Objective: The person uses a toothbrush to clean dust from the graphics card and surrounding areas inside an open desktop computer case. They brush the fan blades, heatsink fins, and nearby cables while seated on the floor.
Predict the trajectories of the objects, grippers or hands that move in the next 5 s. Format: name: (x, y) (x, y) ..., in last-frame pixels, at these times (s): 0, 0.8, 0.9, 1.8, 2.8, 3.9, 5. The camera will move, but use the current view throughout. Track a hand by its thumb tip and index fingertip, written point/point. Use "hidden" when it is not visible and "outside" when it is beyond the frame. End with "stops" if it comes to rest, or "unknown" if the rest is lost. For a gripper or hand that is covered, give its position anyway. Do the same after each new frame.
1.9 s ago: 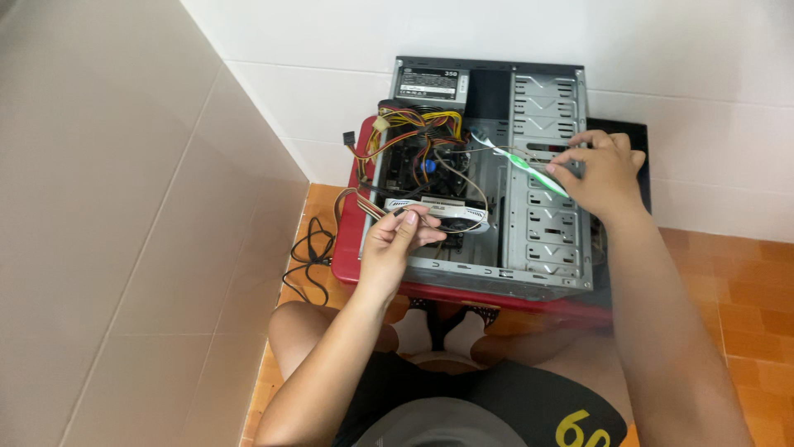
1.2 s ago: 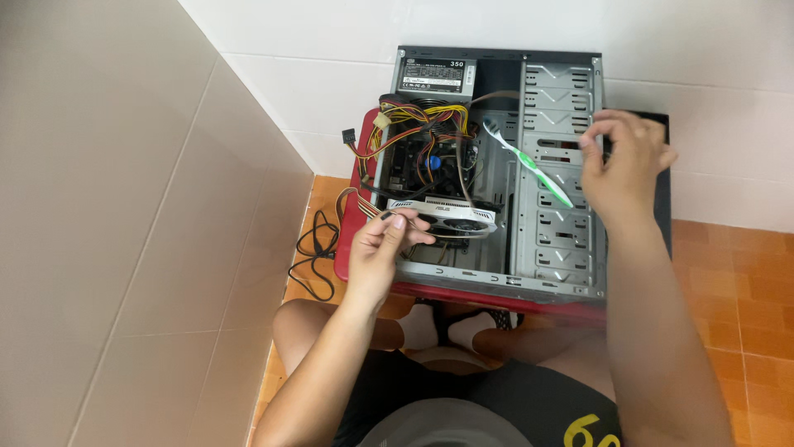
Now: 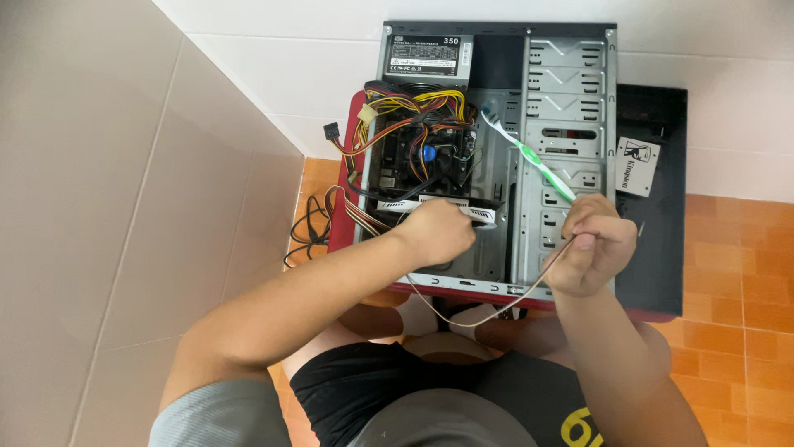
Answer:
thin beige ribbon cable: (478, 323) (485, 291) (483, 281) (481, 260) (480, 253) (474, 242) (475, 241)
left hand: (459, 233)/(454, 244) (475, 239)/(470, 241) (477, 245)/(470, 245) (474, 245)/(466, 244) (472, 249)/(467, 248) (466, 246)/(458, 248) (466, 243)/(459, 245)
right hand: (589, 232)/(574, 228) (575, 230)/(569, 229) (567, 233)/(560, 230) (555, 231)/(549, 230) (551, 226)/(544, 228) (548, 225)/(542, 227) (545, 223)/(540, 226)

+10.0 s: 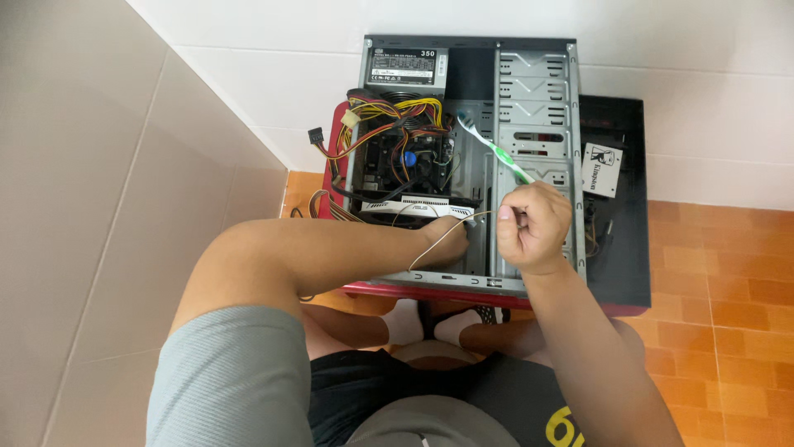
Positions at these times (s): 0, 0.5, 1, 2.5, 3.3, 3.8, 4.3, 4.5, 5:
green and white toothbrush: (502, 155) (502, 155) (502, 155) (502, 155) (502, 155) (504, 156) (511, 154) (503, 156) (462, 195)
thin beige ribbon cable: (449, 231) (450, 231) (446, 231) (505, 222) (418, 249) (309, 257) (327, 249) (329, 247) (320, 256)
left hand: (456, 244)/(450, 246) (452, 243)/(445, 245) (452, 248)/(446, 248) (328, 236)/(327, 207) (413, 275)/(424, 264) (201, 242)/(223, 249) (276, 244)/(286, 242) (299, 249)/(309, 255) (299, 256)/(300, 264)
right hand: (502, 205)/(500, 212) (502, 202)/(500, 211) (498, 204)/(497, 210) (604, 133)/(619, 131) (478, 232)/(467, 211) (505, 197)/(518, 168) (532, 173)/(538, 166) (531, 180)/(529, 176) (497, 203)/(488, 196)

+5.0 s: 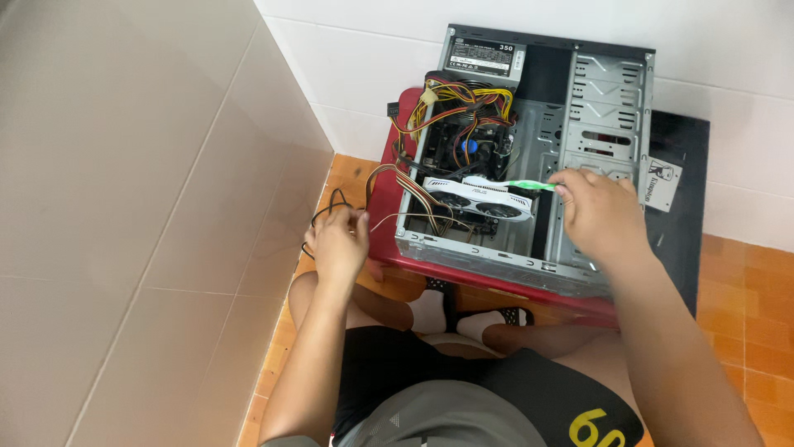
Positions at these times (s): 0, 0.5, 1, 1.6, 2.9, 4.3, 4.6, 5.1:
green and white toothbrush: (521, 185) (511, 183) (530, 188) (512, 192) (499, 210) (498, 219) (494, 220) (498, 213)
thin beige ribbon cable: (387, 217) (373, 200) stops
left hand: (365, 217)/(363, 225) (447, 219)/(439, 203) (434, 219)/(425, 224) (434, 220)/(425, 226) (431, 204)/(439, 205) (444, 181)/(454, 180) stops
right hand: (564, 189)/(554, 183) (533, 186)/(537, 183) (564, 180)/(564, 192) (530, 184)/(531, 190) (516, 217)/(519, 211) (507, 221)/(517, 224) (507, 225)/(515, 230) (513, 215)/(520, 222)

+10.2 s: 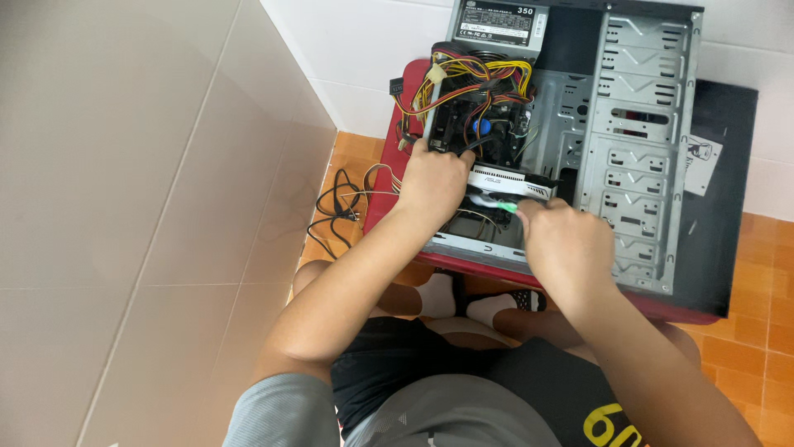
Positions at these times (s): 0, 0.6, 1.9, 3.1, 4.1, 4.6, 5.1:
right hand: (519, 216)/(535, 229) (531, 212)/(541, 225) (529, 221)/(530, 227) (532, 216)/(532, 221) (526, 220)/(525, 217) (534, 224)/(533, 220) (536, 223)/(532, 224)

